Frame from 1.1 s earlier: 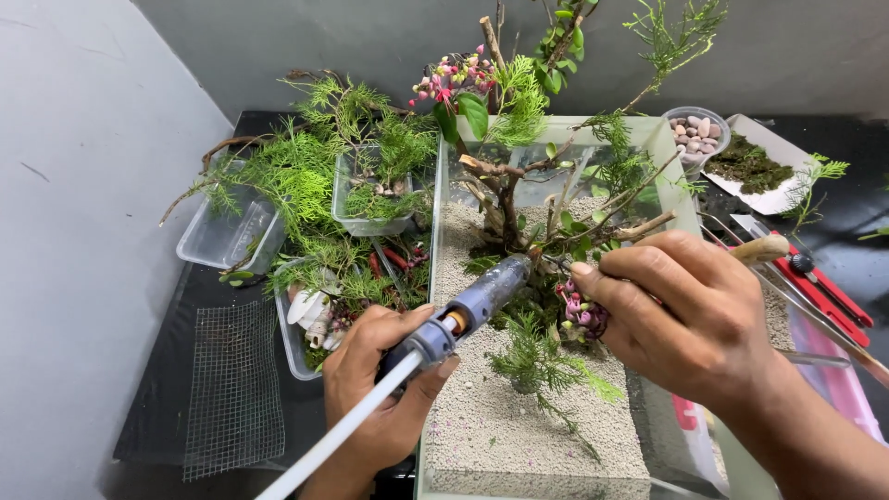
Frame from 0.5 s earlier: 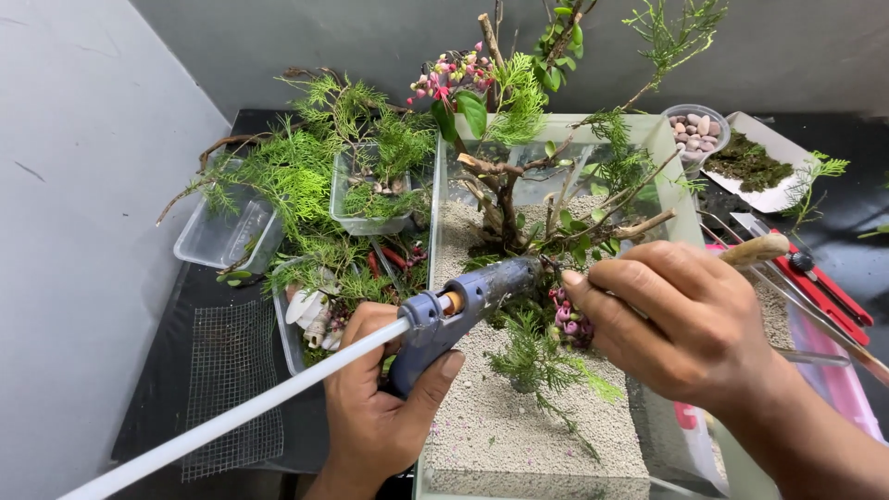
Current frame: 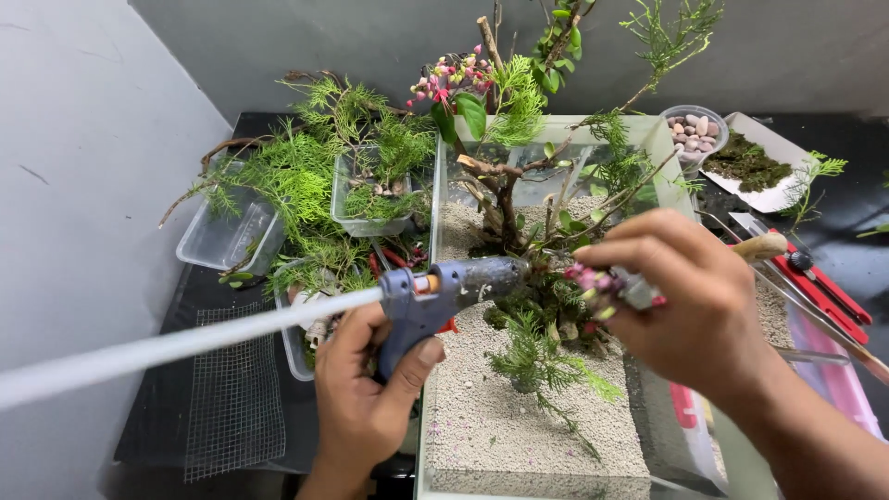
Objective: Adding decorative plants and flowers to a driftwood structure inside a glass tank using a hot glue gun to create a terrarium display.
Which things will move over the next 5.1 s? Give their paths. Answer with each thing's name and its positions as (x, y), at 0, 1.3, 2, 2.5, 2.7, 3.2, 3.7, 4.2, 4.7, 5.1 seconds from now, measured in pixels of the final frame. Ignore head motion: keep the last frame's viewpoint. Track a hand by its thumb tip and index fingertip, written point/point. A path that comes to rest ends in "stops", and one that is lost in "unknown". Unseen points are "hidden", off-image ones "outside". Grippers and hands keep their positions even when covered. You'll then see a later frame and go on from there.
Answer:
blue hot glue gun: (431, 299) (447, 286) (293, 270) (207, 307) (179, 319) (193, 348) (232, 352) stops
pink and purple flower sprig: (600, 287) (599, 287) (592, 283) (590, 281) (589, 281) (588, 282) (608, 246) (630, 190) (588, 162) (585, 179)
left hand: (435, 347)/(422, 321) (420, 321)/(424, 299) (288, 316)/(288, 294) (215, 334)/(221, 325) (204, 342)/(181, 339) (214, 383)/(178, 377) (242, 386)/(216, 384) (221, 380)/(201, 370) (502, 203)/(506, 156) (583, 190)/(587, 154)
right hand: (585, 271)/(584, 258) (588, 297)/(585, 316) (577, 295)/(571, 305) (584, 292)/(568, 300) (576, 293)/(568, 301) (573, 294)/(568, 301) (589, 263)/(578, 254) (624, 205)/(608, 203) (585, 183)/(608, 179) (596, 195)/(606, 195)

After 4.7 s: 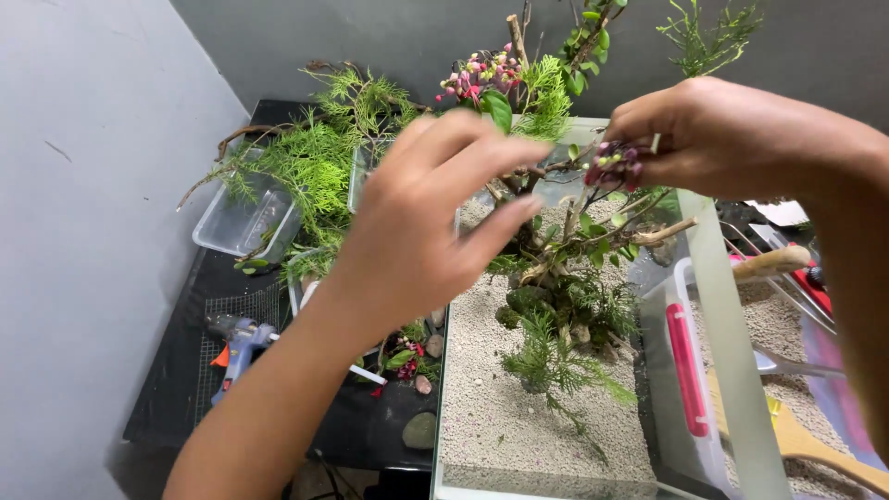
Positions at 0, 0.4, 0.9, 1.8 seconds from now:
pink and purple flower sprig: (614, 164) (611, 181) (629, 119) (616, 83)
left hand: (536, 199)/(543, 152) (610, 192)/(617, 156) (619, 115)/(609, 116) (607, 84)/(598, 69)
right hand: (609, 185)/(633, 182) (619, 198)/(629, 199) (663, 137)/(619, 116) (663, 96)/(647, 107)

